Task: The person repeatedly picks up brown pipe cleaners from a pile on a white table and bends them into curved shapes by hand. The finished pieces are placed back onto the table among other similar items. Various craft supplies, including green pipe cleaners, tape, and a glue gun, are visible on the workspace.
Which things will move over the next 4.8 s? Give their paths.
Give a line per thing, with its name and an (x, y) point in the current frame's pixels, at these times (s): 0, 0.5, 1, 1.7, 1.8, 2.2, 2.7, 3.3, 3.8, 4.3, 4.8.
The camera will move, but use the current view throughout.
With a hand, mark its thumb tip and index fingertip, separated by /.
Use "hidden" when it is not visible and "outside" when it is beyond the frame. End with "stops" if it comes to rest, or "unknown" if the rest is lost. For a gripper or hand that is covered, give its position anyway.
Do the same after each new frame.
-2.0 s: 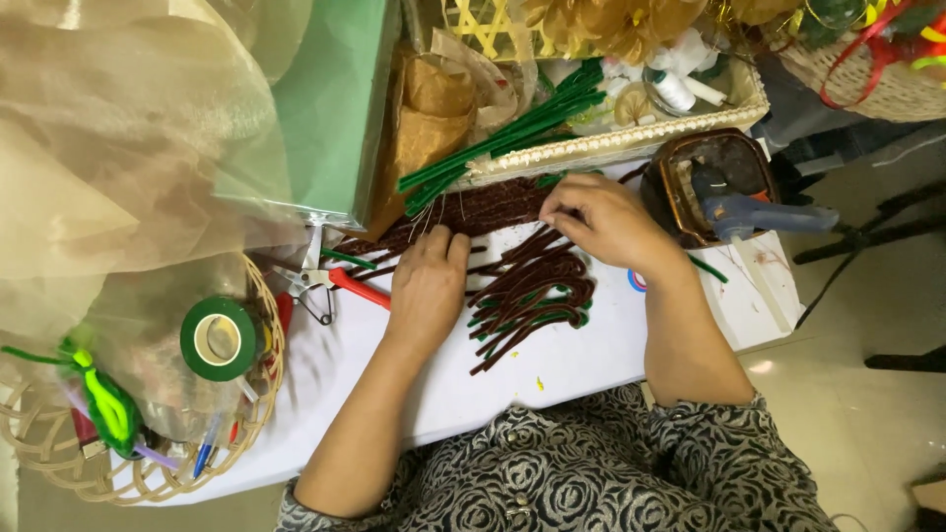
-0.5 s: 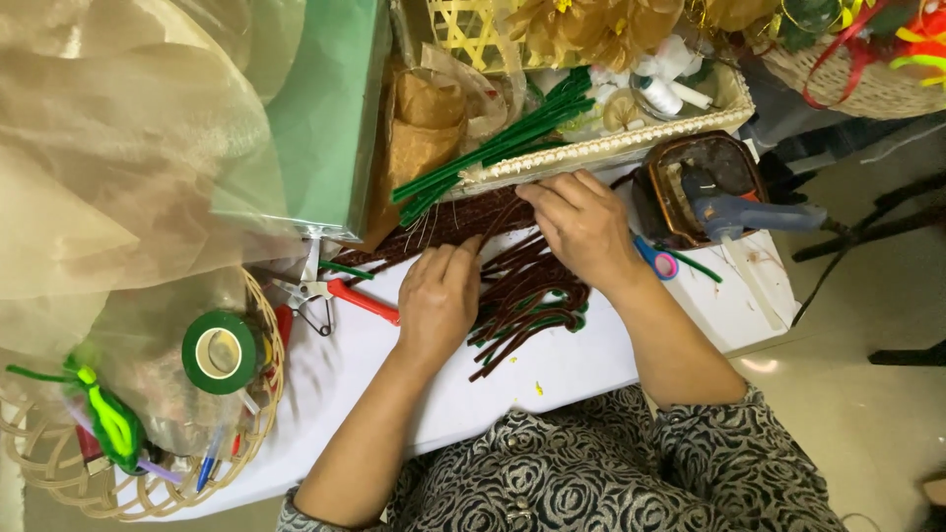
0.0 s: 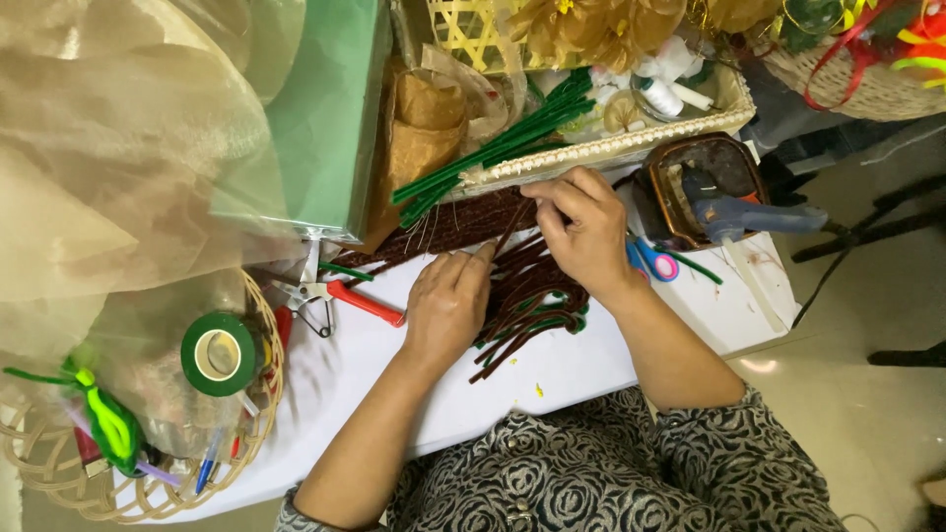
left hand: (487, 265)/(491, 250) (482, 262)/(488, 248) (472, 260)/(481, 247) (466, 261)/(477, 248) (465, 261)/(476, 248) (466, 261)/(476, 250) (463, 260)/(475, 250) (466, 262)/(477, 249) stops
right hand: (546, 194)/(523, 191) (535, 196)/(531, 184) (539, 208)/(532, 213) (535, 210)/(527, 202) (533, 214)/(528, 204) (529, 211)/(523, 202) (527, 222)/(525, 216) (527, 216)/(519, 203) (522, 211)/(517, 202) stops

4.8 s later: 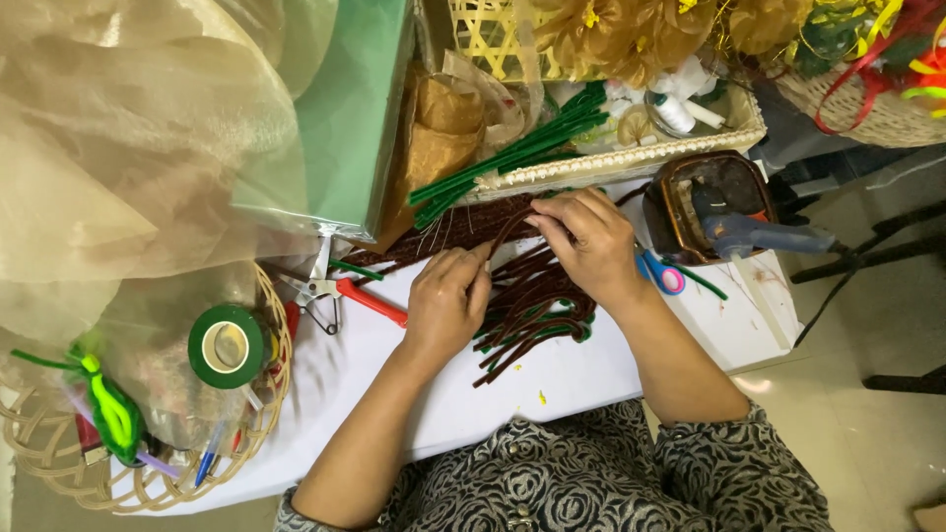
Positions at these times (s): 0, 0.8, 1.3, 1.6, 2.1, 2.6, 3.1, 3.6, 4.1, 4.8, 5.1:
brown pipe cleaner: (510, 225) (513, 229) (520, 230) (519, 228) (510, 223) (517, 226) (514, 219) (513, 217) (511, 236) (532, 252) (539, 254)
left hand: (483, 266)/(492, 255) (485, 263)/(493, 248) (496, 269)/(506, 254) (498, 271)/(506, 252) (482, 267)/(492, 245) (491, 270)/(503, 250) (484, 269)/(495, 249) (488, 271)/(497, 251) (489, 270)/(497, 252) (490, 269)/(498, 254) (498, 282)/(508, 263)
right hand: (534, 212)/(530, 203) (534, 213)/(526, 207) (544, 210)/(532, 205) (540, 214)/(537, 201) (533, 218)/(531, 217) (534, 216)/(538, 220) (532, 218)/(537, 208) (543, 209)/(538, 198) (523, 224)/(518, 217) (567, 197)/(553, 194) (576, 187)/(563, 186)

